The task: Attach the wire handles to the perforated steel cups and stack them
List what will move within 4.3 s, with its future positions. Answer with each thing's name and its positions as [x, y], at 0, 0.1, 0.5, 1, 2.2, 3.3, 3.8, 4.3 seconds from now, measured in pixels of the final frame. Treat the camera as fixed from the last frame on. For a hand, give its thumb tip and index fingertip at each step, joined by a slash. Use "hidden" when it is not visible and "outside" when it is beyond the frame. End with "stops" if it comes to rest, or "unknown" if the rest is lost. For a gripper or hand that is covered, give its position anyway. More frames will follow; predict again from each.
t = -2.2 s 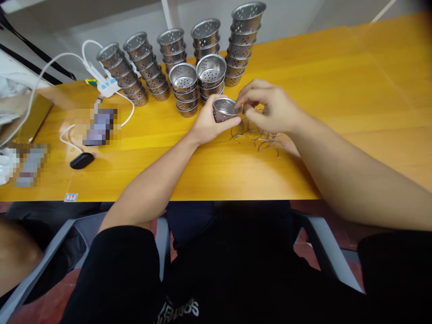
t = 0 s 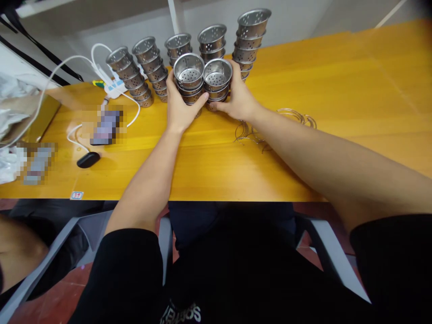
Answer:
perforated steel cup: [189, 72] [189, 72] [189, 71] [197, 73] [227, 63] hidden [385, 20] [387, 17]
tall stack of steel cups: [190, 91] [190, 91] [191, 90] [198, 92] [220, 87] hidden [344, 56] [354, 50]
short stack of steel cups: [217, 82] [218, 82] [259, 76] [299, 62] [292, 65] stops
left hand: [209, 95]/[181, 60] [208, 94]/[181, 61] [207, 92]/[185, 71] [210, 98]/[189, 76] [220, 108]/[209, 89] [218, 119]/[221, 105] stops
right hand: [201, 107]/[200, 76] [203, 104]/[203, 72] [243, 103]/[260, 61] [280, 77]/[331, 18] [210, 106]/[213, 70] unknown

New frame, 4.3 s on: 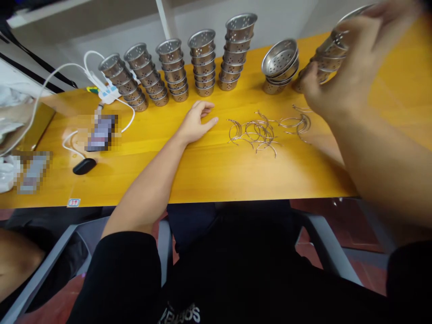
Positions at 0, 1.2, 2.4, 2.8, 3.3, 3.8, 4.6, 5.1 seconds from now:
perforated steel cup: [239, 36] [239, 36] [239, 36] [239, 36] [234, 40] [223, 70] [209, 109] [206, 104]
perforated steel cup: [241, 24] [241, 24] [241, 24] [241, 24] [236, 28] [232, 47] [221, 91] [235, 100]
left hand: [212, 122]/[213, 108] [212, 122]/[213, 109] [212, 123]/[214, 110] [212, 123]/[214, 110] [212, 123]/[214, 111] [215, 120]/[213, 100] [224, 118]/[215, 96] [218, 113]/[207, 91]
right hand: [289, 83]/[320, 32] [267, 76]/[282, 59] [274, 73]/[287, 48] [252, 64]/[258, 11] [231, 58]/[237, 33] unknown

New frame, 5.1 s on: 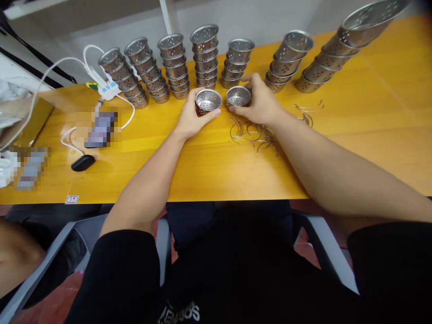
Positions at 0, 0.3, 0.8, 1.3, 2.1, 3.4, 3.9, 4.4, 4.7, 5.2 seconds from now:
perforated steel cup: [208, 102] [207, 102] [209, 103] [209, 103] [206, 105] [209, 103] [222, 111] [225, 114] [223, 112] [219, 112]
curved wire handle: hidden hidden [235, 130] [233, 129] [238, 100] [238, 101] [230, 104] [229, 107] [229, 105] [222, 113]
left hand: [221, 111]/[209, 89] [221, 111]/[209, 89] [221, 115]/[209, 92] [217, 120]/[207, 92] [218, 121]/[208, 93] [220, 116]/[211, 87] [234, 128]/[225, 99] [234, 134]/[227, 102] [232, 125]/[225, 104] [230, 128]/[223, 104]
right hand: [216, 116]/[223, 101] [233, 103]/[246, 89] [241, 131]/[242, 131] [238, 124]/[236, 127] [225, 101]/[234, 100] [223, 99]/[237, 102] [220, 100]/[225, 103] [219, 103]/[225, 105] [220, 98]/[226, 105] [225, 118]/[232, 112]

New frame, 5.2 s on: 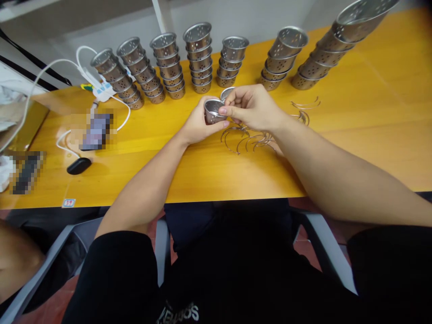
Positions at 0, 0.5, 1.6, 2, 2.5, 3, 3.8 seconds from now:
perforated steel cup: [215, 112] [214, 109] [212, 104] [201, 104] [202, 106] hidden hidden
perforated steel cup: [227, 94] [227, 94] [227, 94] [227, 94] [229, 100] [211, 101] [209, 100]
left hand: [226, 127]/[219, 103] [226, 125]/[217, 96] [226, 112]/[215, 88] [213, 112]/[199, 96] [209, 116]/[196, 93] [222, 117]/[210, 85] [217, 115]/[205, 85]
right hand: [219, 118]/[227, 112] [214, 116]/[222, 106] [213, 124]/[205, 111] [226, 100]/[225, 90] [224, 107]/[231, 106] [220, 115]/[217, 96] [258, 121]/[257, 126]

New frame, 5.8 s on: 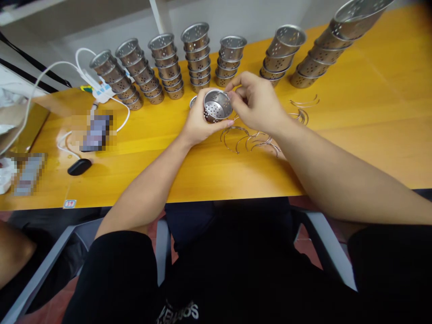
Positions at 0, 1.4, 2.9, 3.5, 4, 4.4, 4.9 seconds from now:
perforated steel cup: [194, 103] [194, 103] [194, 103] [194, 103] [201, 110] stops
perforated steel cup: [217, 106] [215, 108] [211, 101] [193, 89] [199, 97] stops
curved wire handle: [227, 94] [217, 108] hidden hidden hidden hidden hidden
left hand: [231, 118]/[218, 92] [226, 121]/[218, 98] [221, 115]/[211, 83] [202, 103]/[187, 73] [208, 111]/[196, 84] stops
right hand: [213, 95]/[219, 95] [213, 103]/[219, 102] [216, 119]/[208, 110] [217, 108]/[215, 91] [217, 108]/[217, 98] stops

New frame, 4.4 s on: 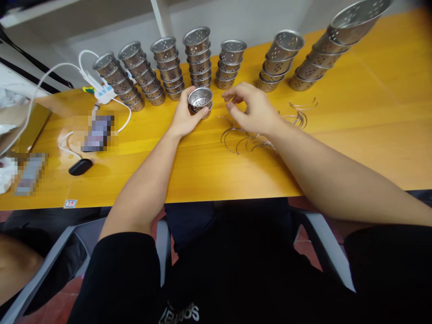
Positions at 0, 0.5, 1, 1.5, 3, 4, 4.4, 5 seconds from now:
perforated steel cup: [234, 50] [234, 50] [234, 50] [234, 50] [218, 74] [213, 96] [222, 112] [220, 110]
left hand: [208, 113]/[197, 88] [209, 113]/[198, 87] [211, 116]/[196, 82] [212, 116]/[194, 86] [215, 112]/[197, 70] [224, 115]/[208, 72] [234, 129]/[225, 97] [228, 126]/[222, 94]
right hand: [219, 109]/[219, 102] [219, 108]/[221, 101] [220, 105]/[222, 99] [238, 70]/[237, 46] [218, 97]/[221, 73] unknown

